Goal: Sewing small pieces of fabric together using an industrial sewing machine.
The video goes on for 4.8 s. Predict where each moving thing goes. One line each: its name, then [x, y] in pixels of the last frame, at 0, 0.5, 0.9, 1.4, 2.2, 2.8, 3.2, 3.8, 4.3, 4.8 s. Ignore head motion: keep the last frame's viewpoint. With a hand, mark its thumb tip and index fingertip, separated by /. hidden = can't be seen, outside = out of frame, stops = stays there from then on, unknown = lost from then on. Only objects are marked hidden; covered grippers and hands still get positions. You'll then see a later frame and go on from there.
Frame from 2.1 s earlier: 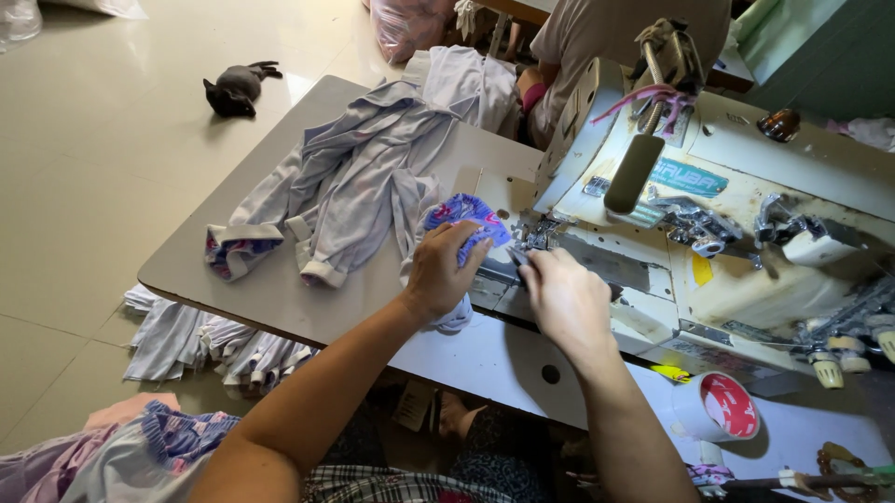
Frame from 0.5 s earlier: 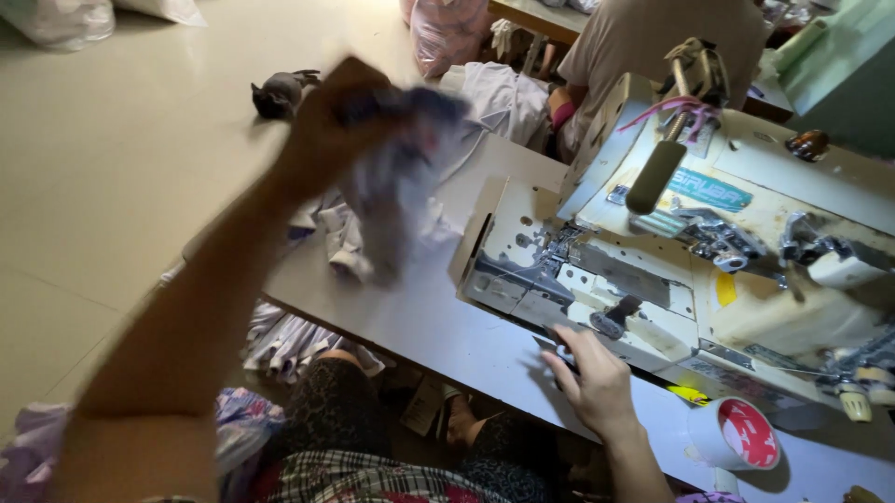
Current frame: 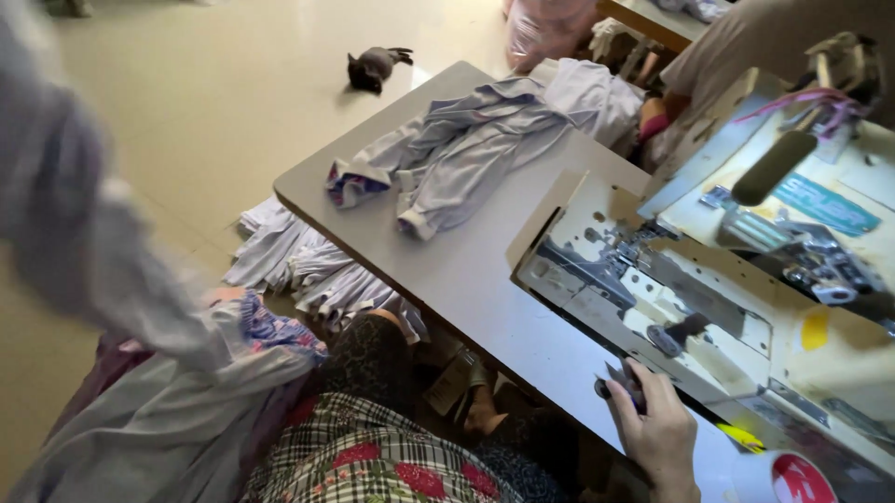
pale blue pants with patterned waistband: [372, 230] [287, 291] [227, 333] stops
pale blue pants with patterned waistband: [468, 175] [468, 175] [468, 175] [507, 176] [512, 201] [521, 257] [518, 250] [521, 262] [530, 310] [527, 312]
blue thread snips: [629, 387] [636, 390] [641, 405] [636, 405] [635, 416] [674, 449] stops
right hand: [611, 387]/[626, 363] [613, 388]/[631, 364] [614, 400]/[634, 379] [616, 404]/[633, 381] [611, 396]/[614, 382] [572, 335]/[566, 327] [592, 343]/[582, 331] [581, 350]/[582, 338] [581, 339]/[582, 322] [605, 327]/[592, 307]

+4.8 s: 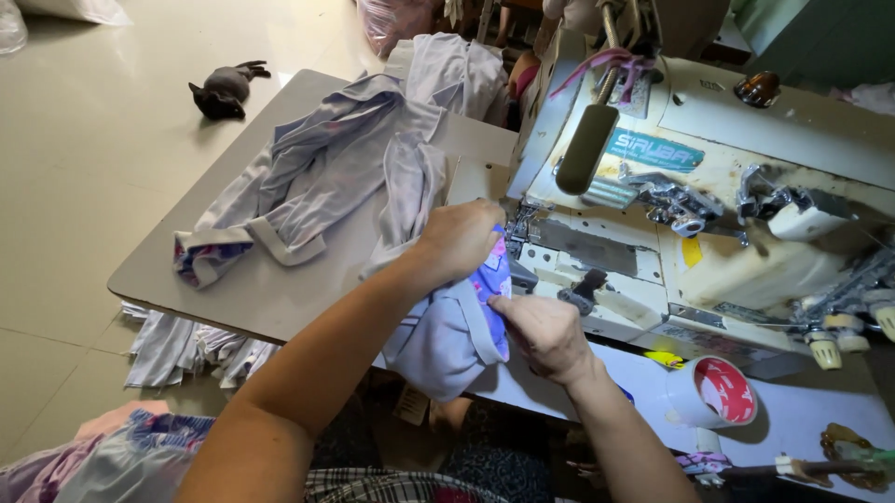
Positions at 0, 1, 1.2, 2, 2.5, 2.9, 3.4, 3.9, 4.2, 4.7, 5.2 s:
pale blue pants with patterned waistband: [441, 314] [452, 274] [453, 278] [452, 271] [447, 275] [442, 285] [433, 244] [439, 272] [436, 277] [444, 293] [450, 280]
left hand: [496, 233]/[498, 228] [511, 198]/[509, 192] [506, 198]/[511, 191] [511, 194]/[512, 183] [496, 225]/[500, 220] [449, 238]/[442, 233] [439, 289]/[423, 301] [429, 278]/[422, 220] [457, 203]/[450, 185] [502, 223]/[501, 222] [512, 205]/[503, 204]
right hand: [509, 311]/[491, 296] [494, 282]/[504, 265] [497, 278]/[504, 262] [498, 276]/[504, 258] [494, 277]/[508, 252] [496, 280]/[513, 244] [473, 281]/[472, 269] [485, 332]/[486, 319] [477, 310]/[481, 305] [483, 323]/[497, 318] [486, 319]/[494, 311]

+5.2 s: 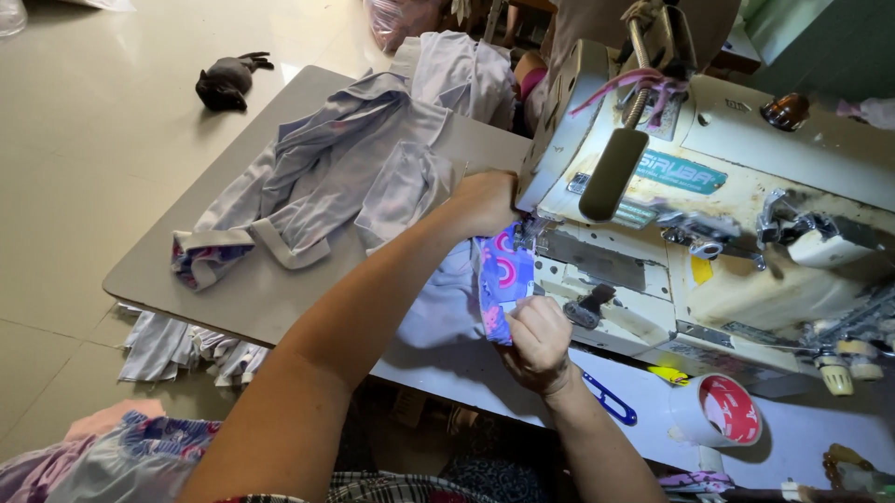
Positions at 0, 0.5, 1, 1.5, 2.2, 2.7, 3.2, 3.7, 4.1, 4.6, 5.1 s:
pale blue pants with patterned waistband: [454, 286] [462, 285] [463, 287] [464, 286] [467, 290] [467, 289] [465, 292] [462, 289] [463, 287] [461, 270] [449, 261]
left hand: [520, 213]/[511, 211] [509, 206]/[524, 180] [522, 193]/[524, 172] [516, 193]/[522, 185] [510, 201]/[522, 188] [507, 205]/[521, 186] [510, 205]/[522, 191] [519, 197]/[522, 189] [523, 190]/[523, 184] [530, 178]/[531, 174] [516, 184]/[515, 175]
right hand: [492, 330]/[500, 322] [492, 326]/[502, 312] [491, 320]/[502, 310] [493, 321]/[503, 309] [494, 322]/[504, 310] [498, 316]/[509, 308] [497, 325]/[505, 311] [491, 322]/[502, 310] [492, 315]/[501, 305] [497, 304]/[501, 291] [501, 288]/[504, 275]

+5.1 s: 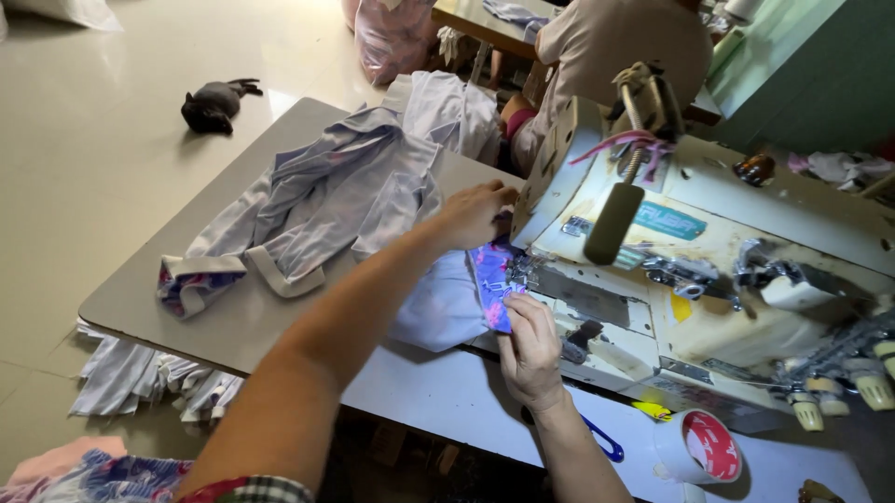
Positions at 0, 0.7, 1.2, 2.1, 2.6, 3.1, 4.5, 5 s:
pale blue pants with patterned waistband: [445, 293] [441, 273] [425, 296] [429, 294] [430, 284] [436, 275] [426, 283] [441, 277]
left hand: [509, 221]/[508, 212] [420, 295]/[420, 289] [467, 393]/[480, 394] [505, 378]/[517, 329] [492, 315]/[502, 308] [493, 271]/[497, 259] [483, 381]/[470, 371] [478, 379]/[511, 324]
right hand: [497, 322]/[500, 309] [478, 338]/[488, 304] [479, 383]/[477, 371] [497, 421]/[510, 422] [488, 383]/[501, 382] [497, 328]/[504, 325] [470, 397]/[477, 391] [496, 401]/[505, 388]

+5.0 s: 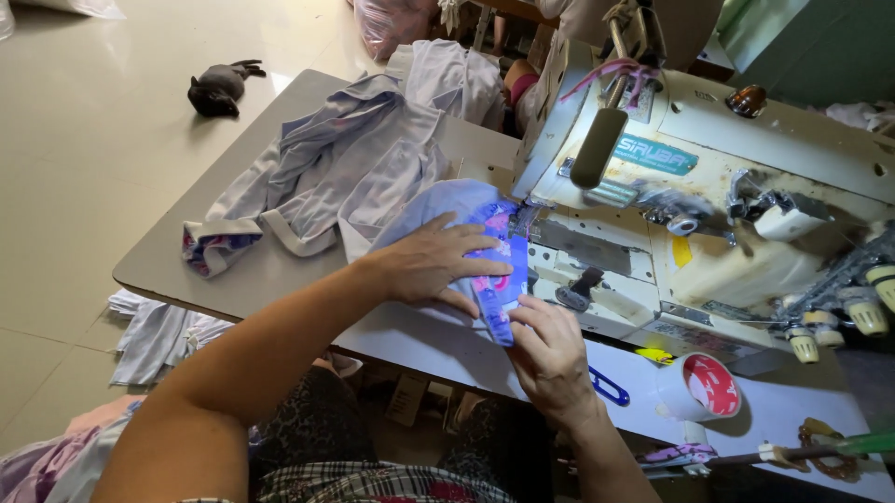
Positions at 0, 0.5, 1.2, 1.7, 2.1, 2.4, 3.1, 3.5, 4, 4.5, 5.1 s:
pale blue pants with patterned waistband: [441, 224] [433, 211] [440, 236] [433, 225] [435, 216] [432, 218] [426, 223] [432, 220] [432, 220] [455, 251] [443, 243]
left hand: [479, 316]/[510, 267] [498, 230]/[499, 209] [456, 223]/[443, 200] [455, 304]/[446, 302] [493, 306]/[503, 264] [502, 266]/[498, 260] [502, 251]/[498, 247] [488, 272]/[499, 260] [499, 227]/[495, 233] [510, 193]/[511, 170] [494, 182]/[500, 173]
right hand: [497, 335]/[504, 324] [503, 268]/[505, 263] [494, 262]/[497, 238] [489, 287]/[486, 273] [495, 325]/[495, 319] [495, 323]/[498, 319] [491, 308]/[500, 294] [496, 324]/[499, 311] [499, 284]/[508, 278] [494, 292]/[502, 282] [498, 268]/[504, 258]

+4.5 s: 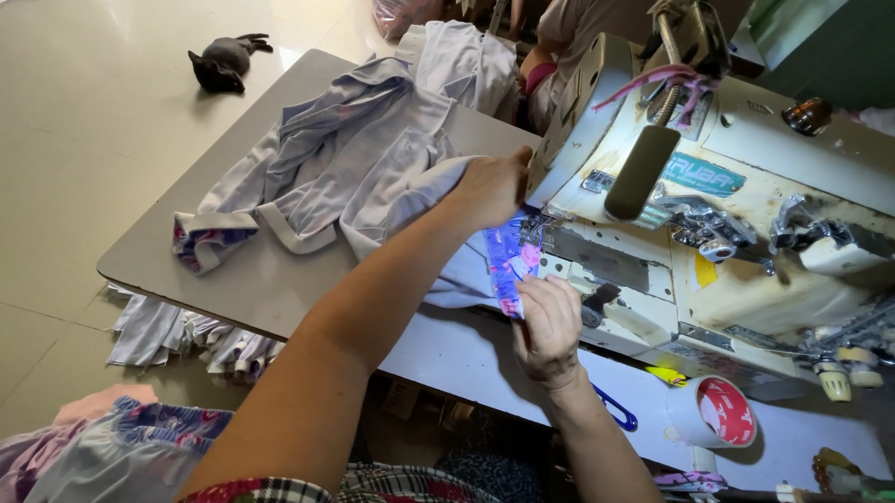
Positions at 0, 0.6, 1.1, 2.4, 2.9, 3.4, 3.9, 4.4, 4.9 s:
pale blue pants with patterned waistband: [461, 258] [450, 250] [434, 211] [442, 254] [445, 239] [439, 235] [447, 226] [450, 241] [448, 254]
blue thread snips: [614, 409] [614, 409] [614, 409] [529, 341] [536, 310] [537, 317] [539, 316] [544, 319] [529, 330]
left hand: [524, 197]/[526, 173] [507, 186]/[515, 177] [484, 251]/[482, 241] [464, 337]/[436, 349] [490, 298]/[488, 308] [504, 295]/[491, 293] [514, 291]/[498, 293] [494, 319]/[489, 317] [464, 316]/[458, 328]
right hand: [502, 310]/[511, 298] [508, 284]/[515, 273] [505, 307]/[511, 296] [505, 345]/[518, 322] [511, 303]/[517, 310] [506, 311]/[512, 312] [507, 313]/[514, 311] [512, 310]/[514, 304] [511, 319]/[530, 312]

